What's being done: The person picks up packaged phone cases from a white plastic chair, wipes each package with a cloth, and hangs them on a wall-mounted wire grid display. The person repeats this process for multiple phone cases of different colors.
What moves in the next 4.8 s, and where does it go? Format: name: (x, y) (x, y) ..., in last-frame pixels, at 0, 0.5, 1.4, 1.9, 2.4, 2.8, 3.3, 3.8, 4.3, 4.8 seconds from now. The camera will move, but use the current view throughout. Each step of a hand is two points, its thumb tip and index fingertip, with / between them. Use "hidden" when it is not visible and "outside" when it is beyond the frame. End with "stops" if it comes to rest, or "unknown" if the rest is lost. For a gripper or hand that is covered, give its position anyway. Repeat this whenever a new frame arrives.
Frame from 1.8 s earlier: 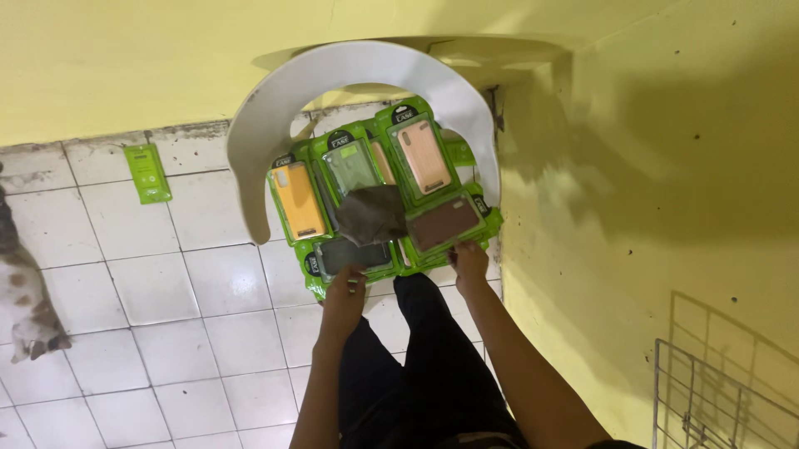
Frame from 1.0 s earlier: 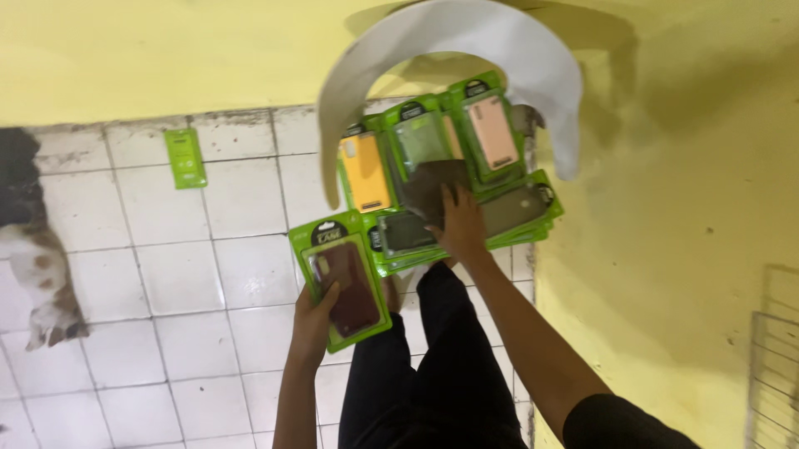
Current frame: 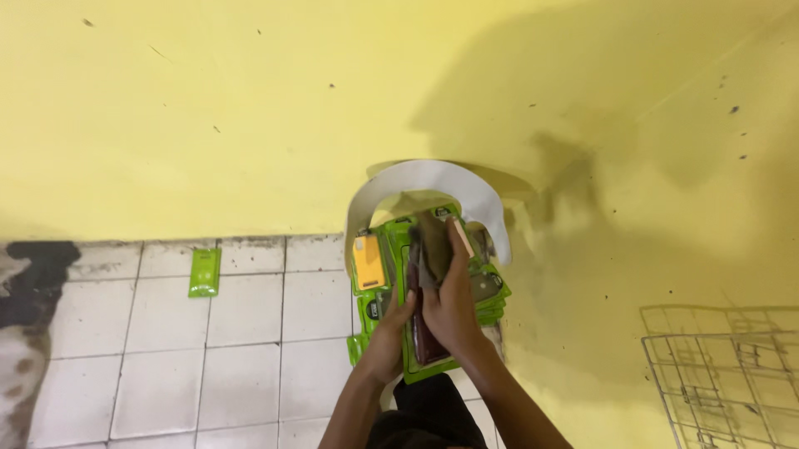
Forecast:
packaged maroon phone case: (423, 303) (366, 264) (393, 299) (370, 310) (339, 262) (385, 266) (368, 290) (391, 308) (380, 319) (303, 381)
dark gray-brown cloth: (432, 247) (378, 303) (405, 287) (354, 265) (337, 349) (397, 313) (427, 301) (434, 268) (418, 268) (427, 278)
left hand: (410, 292)/(412, 271) (328, 279)/(359, 247) (380, 298)/(399, 284) (339, 299)/(372, 272) (293, 258)/(335, 228) (370, 271)/(408, 260) (373, 306)/(340, 288) (396, 319)/(379, 311) (383, 328)/(366, 320) (306, 394)/(279, 381)
right hand: (423, 268)/(453, 221) (381, 331)/(355, 284) (420, 317)/(408, 271) (358, 292)/(350, 238) (346, 389)/(318, 338) (395, 333)/(390, 289) (443, 303)/(429, 297) (430, 281)/(438, 261) (416, 292)/(420, 268) (299, 344)/(300, 348)

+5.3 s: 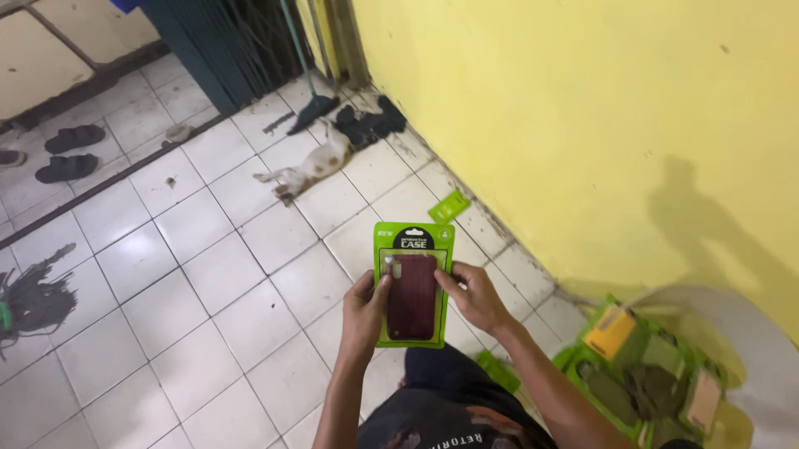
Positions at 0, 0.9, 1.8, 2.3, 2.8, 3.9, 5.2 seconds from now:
packaged maroon phone case: (412, 287) (326, 70) hidden hidden outside outside hidden
left hand: (389, 276)/(396, 282) (306, 62)/(313, 52) unknown
right hand: (440, 273)/(439, 284) (354, 62)/(353, 77) unknown

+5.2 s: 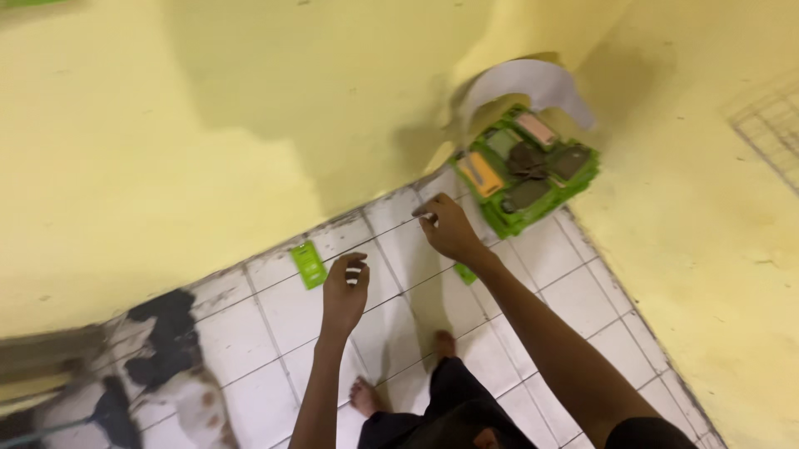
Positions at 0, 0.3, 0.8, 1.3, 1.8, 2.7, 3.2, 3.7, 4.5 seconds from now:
packaged orange phone case: (479, 172) (479, 172) (479, 172) (479, 172) (476, 173) (507, 207) (516, 194) (555, 108) (555, 30)
dark gray-brown cloth: (527, 161) (527, 161) (527, 161) (527, 161) (527, 161) (522, 160) (543, 148) outside (661, 44)
left hand: (366, 269)/(365, 258) (452, 250)/(448, 242) (470, 197)/(463, 192) (484, 187)/(472, 183) (484, 181)/(474, 180) (514, 189)/(503, 194) (526, 176)/(512, 178) (574, 81)/(576, 77) outside
right hand: (423, 222)/(417, 217) (526, 228)/(521, 222) (538, 176)/(536, 173) (508, 163)/(508, 157) (505, 162)/(505, 162) (528, 170)/(526, 143) (560, 133)/(556, 131) outside (693, 64)/(676, 34)

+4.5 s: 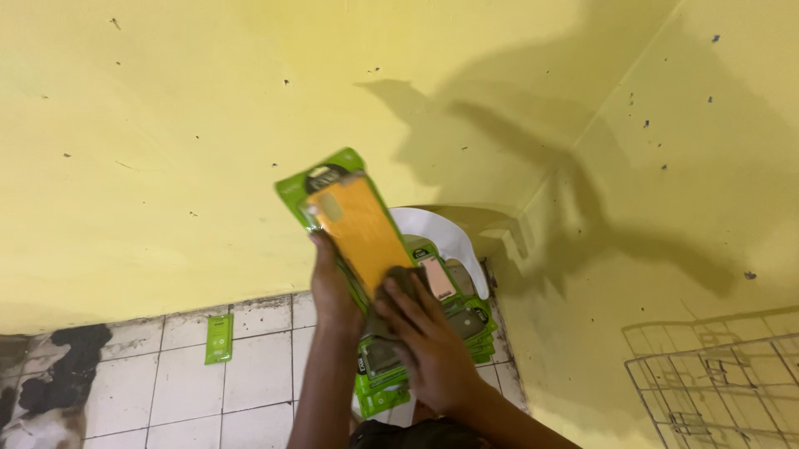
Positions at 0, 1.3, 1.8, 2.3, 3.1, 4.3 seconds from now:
packaged orange phone case: (355, 233) (338, 226) (350, 299) (373, 340) (245, 371) outside
dark gray-brown cloth: (397, 299) (374, 300) (434, 295) (402, 307) (413, 311) (413, 311)
left hand: (313, 237)/(346, 214) (313, 239)/(334, 214) (345, 296)/(340, 297) (369, 342)/(366, 347) (242, 370)/(243, 361) unknown
right hand: (404, 341)/(395, 301) (367, 321)/(361, 273) (431, 291)/(434, 283) (404, 325)/(400, 294) (268, 315)/(263, 327) unknown

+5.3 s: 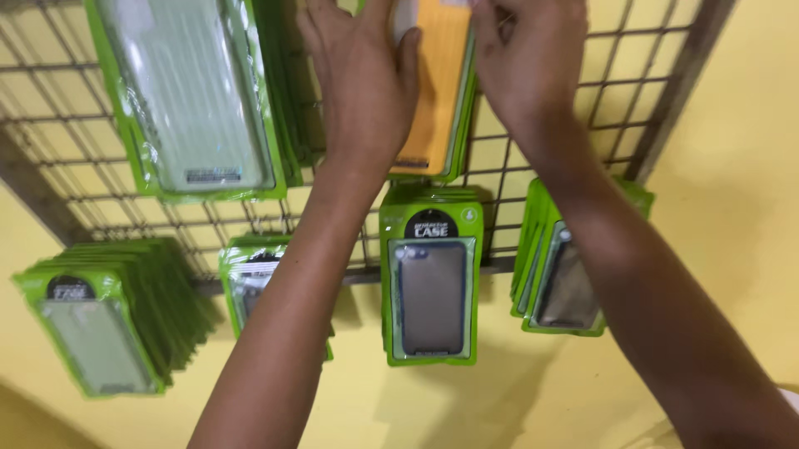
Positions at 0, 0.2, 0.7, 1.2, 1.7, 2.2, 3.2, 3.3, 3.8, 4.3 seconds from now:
packaged orange phone case: (428, 69) (412, 98) hidden hidden hidden hidden hidden hidden hidden hidden
packaged pale green phone case: (676, 405) (676, 405) (676, 405) (676, 405) (676, 405) (676, 405) (676, 405) (676, 405) (676, 405) (731, 400)
dark gray-brown cloth: (721, 447) (721, 447) (721, 447) (721, 447) (721, 447) (727, 412) outside outside outside outside
left hand: (411, 37)/outside (392, 95)/(346, 27) (398, 392)/(395, 359) outside outside outside/(701, 432) outside/(707, 419) (744, 432)/(701, 408) (733, 432)/(697, 408) (762, 422)/(728, 395)
right hand: (480, 1)/(481, 6) (488, 43)/(489, 31) (498, 370)/(480, 352) outside outside outside/(756, 441) outside outside outside outside

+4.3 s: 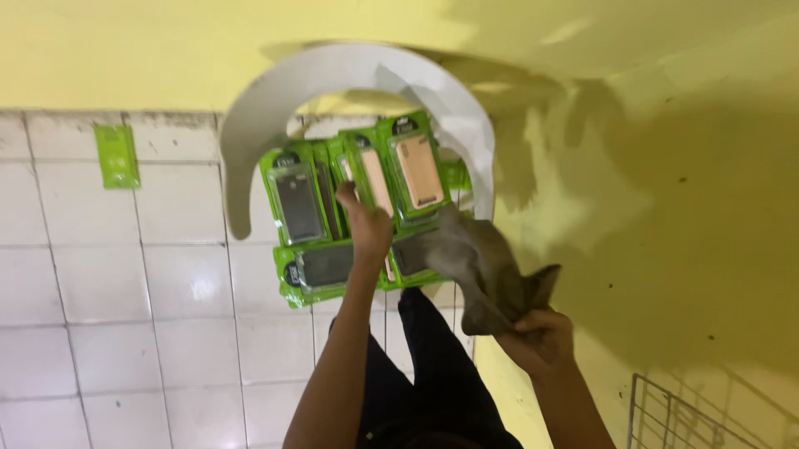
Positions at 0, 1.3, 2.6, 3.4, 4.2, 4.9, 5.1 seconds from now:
packaged pale green phone case: (357, 178) outside (155, 385) (261, 330) outside outside outside
dark gray-brown cloth: (488, 274) outside outside (333, 222) (169, 352) hidden hidden
left hand: (373, 210)/(350, 175) outside outside/(97, 370) (203, 320)/(249, 291) outside outside outside
right hand: (528, 323)/(512, 266) outside outside (330, 233)/(344, 223) (102, 417)/(117, 401) outside outside

